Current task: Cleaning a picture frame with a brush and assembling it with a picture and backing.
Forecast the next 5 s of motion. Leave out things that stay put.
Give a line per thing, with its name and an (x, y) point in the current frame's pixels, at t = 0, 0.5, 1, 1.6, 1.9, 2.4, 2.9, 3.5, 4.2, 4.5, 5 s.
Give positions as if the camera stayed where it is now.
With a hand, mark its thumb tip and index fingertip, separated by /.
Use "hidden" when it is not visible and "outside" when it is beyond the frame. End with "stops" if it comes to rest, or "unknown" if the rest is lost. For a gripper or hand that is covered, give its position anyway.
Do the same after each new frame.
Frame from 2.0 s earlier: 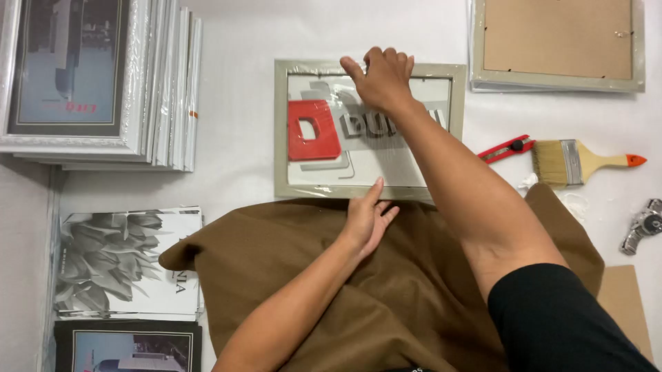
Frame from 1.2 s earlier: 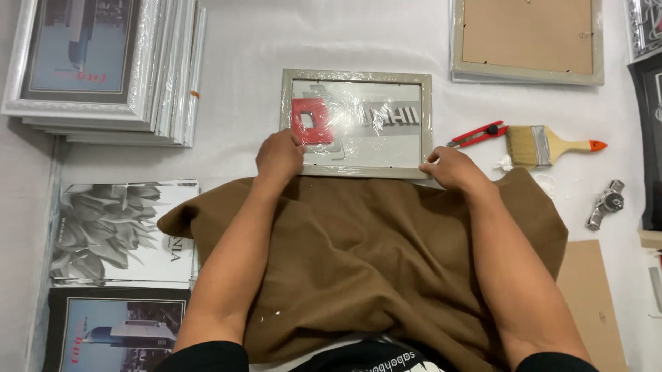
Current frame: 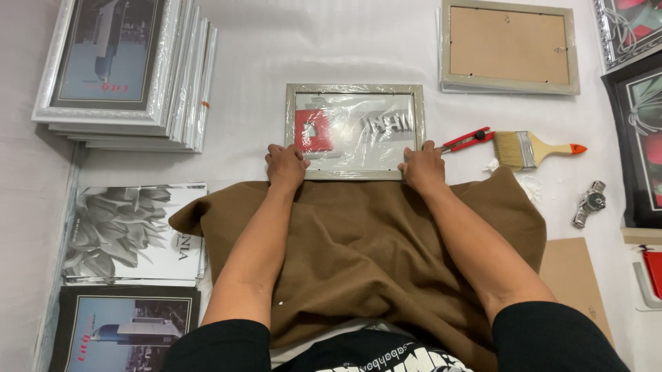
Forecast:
Dunhill and Capitol picture print: (355, 132) (351, 129) (351, 129) (351, 129) (351, 129) (351, 129) (351, 129) (351, 129) (360, 131) (358, 137) (363, 119)
clear plastic sheet: (355, 131) (354, 132) (356, 124) (354, 114) (355, 94) (351, 66) (338, 42) stops
left hand: (307, 164)/(299, 161) (305, 153)/(300, 155) (309, 139)/(304, 138) (304, 132)/(304, 135) (294, 73)/(304, 75) (311, 45)/(298, 37) (292, 155)/(291, 148) (319, 165)/(294, 150) (338, 169)/(315, 136) (314, 161)/(323, 155) (269, 139)/(277, 142)
right hand: (401, 165)/(407, 153) (408, 156)/(409, 157) (339, 130)/(324, 148) (422, 120)/(417, 125) (417, 63)/(410, 67) (403, 35)/(406, 31) (400, 154)/(410, 146) (381, 170)/(405, 148) (387, 158)/(387, 153) (391, 157)/(390, 156) (409, 134)/(409, 140)

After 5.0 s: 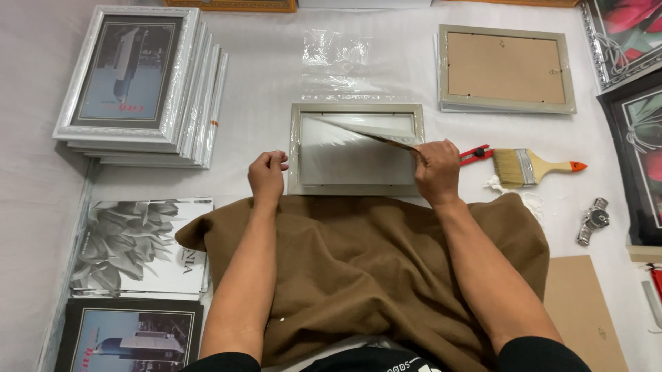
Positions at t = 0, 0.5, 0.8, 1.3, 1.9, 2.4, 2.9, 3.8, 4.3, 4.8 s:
grey-beige picture frame: (358, 149) (358, 149) (358, 149) (358, 149) (358, 149) (353, 144) (353, 142) (354, 139) (352, 138) (338, 141)
Dunhill and Capitol picture print: (367, 133) (374, 149) (421, 212) outside outside stops
paintbrush with orange tip: (534, 166) (534, 166) (534, 166) (534, 166) (534, 166) (534, 166) (534, 166) (526, 163) (493, 87) (263, 93)
left hand: (277, 153)/(284, 156) (332, 160)/(329, 155) (376, 192)/(385, 194) (357, 193)/(362, 199) (310, 159)/(303, 158) (285, 171)/(282, 163) (285, 167)/(282, 162) (286, 165)/(285, 160) (289, 169)/(288, 161) (283, 157)/(284, 163)
right hand: (412, 148)/(412, 153) (422, 163)/(433, 119) (498, 208)/(489, 196) outside (645, 241)/(650, 232) (406, 165)/(409, 165) (419, 172)/(432, 176) (522, 149)/(546, 168) (493, 92)/(503, 76) (274, 101)/(274, 86)

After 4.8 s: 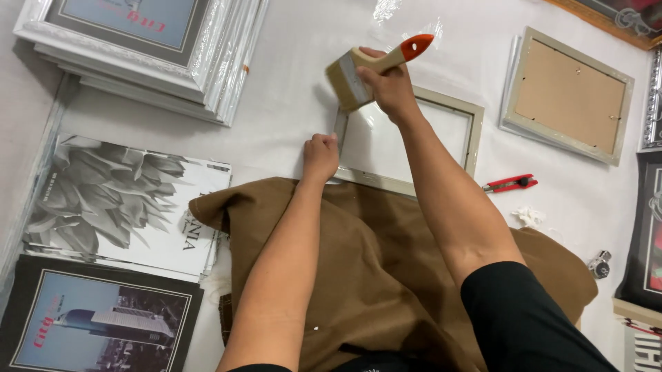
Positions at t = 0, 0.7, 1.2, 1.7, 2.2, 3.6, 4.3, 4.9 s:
grey-beige picture frame: (408, 141) (420, 143) (433, 142) (423, 137) (430, 146) stops
paintbrush with orange tip: (370, 70) (488, 180) (460, 108) (518, 117) (529, 154) (548, 140) (369, 165) (543, 158)
left hand: (335, 139)/(330, 144) (342, 122)/(333, 140) (353, 127)/(343, 142) (345, 140)/(333, 137) (347, 188)/(334, 144) (357, 188)/(336, 147) (350, 190)/(334, 150) (356, 187)/(335, 147)
right hand: (357, 72)/(360, 50) (473, 177)/(482, 172) (427, 97)/(424, 100) (499, 117)/(503, 121) (500, 162)/(496, 151) (518, 145)/(531, 132) (355, 179)/(354, 171) (515, 159)/(525, 139)

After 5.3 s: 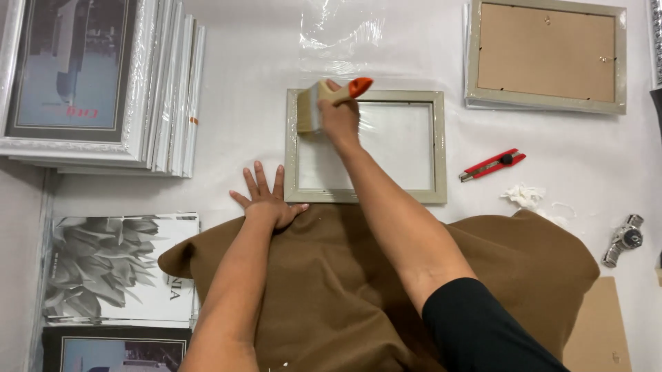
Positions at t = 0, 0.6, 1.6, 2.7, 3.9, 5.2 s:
paintbrush with orange tip: (329, 101) (442, 122) (316, 116) (315, 98) (410, 180) (334, 157)
right hand: (318, 107)/(323, 87) (439, 131)/(430, 113) (314, 114)/(324, 88) (306, 105)/(309, 84) (412, 178)/(413, 166) (337, 150)/(345, 130)

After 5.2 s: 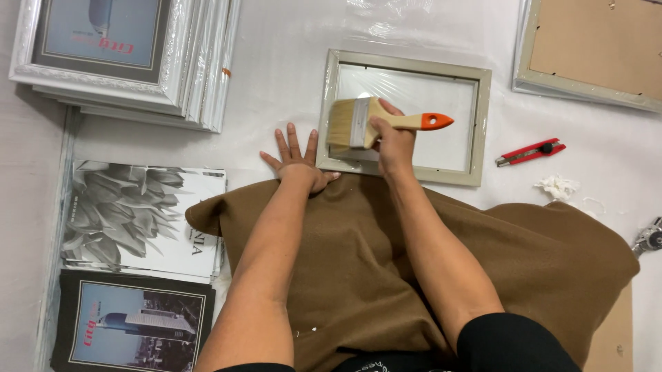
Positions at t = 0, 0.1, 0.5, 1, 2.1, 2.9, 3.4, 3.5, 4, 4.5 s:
paintbrush with orange tip: (381, 122) (380, 116) (391, 75) (397, 90) (394, 96) (611, 186) (608, 198) stops
white cotton wad: (558, 188) (558, 188) (558, 188) (558, 188) (558, 188) (558, 188) (568, 177) (602, 148) (448, 138) (448, 155)
right hand: (374, 116)/(384, 97) (376, 112)/(385, 93) (386, 77)/(392, 50) (407, 109)/(389, 82) (390, 97)/(398, 90) (628, 184)/(635, 177) (561, 171)/(572, 173) (595, 140)/(596, 147) (451, 135)/(453, 134) (451, 152)/(454, 145)

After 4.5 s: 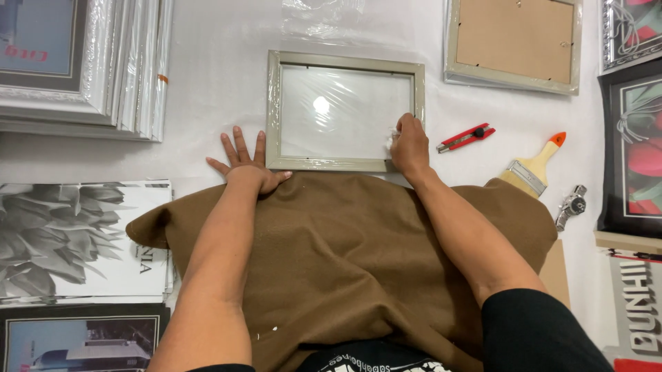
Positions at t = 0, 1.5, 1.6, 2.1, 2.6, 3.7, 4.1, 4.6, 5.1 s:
white cotton wad: (394, 138) (405, 142) (406, 143) (393, 79) (378, 105) (355, 66) (352, 140) (339, 83) (327, 97)
right hand: (399, 137)/(400, 130) (371, 166)/(389, 144) (372, 165)/(390, 144) (358, 104)/(380, 84) (347, 131)/(366, 108) (326, 99)/(345, 76) (324, 172)/(340, 146) (309, 112)/(330, 87) (301, 127)/(321, 104)

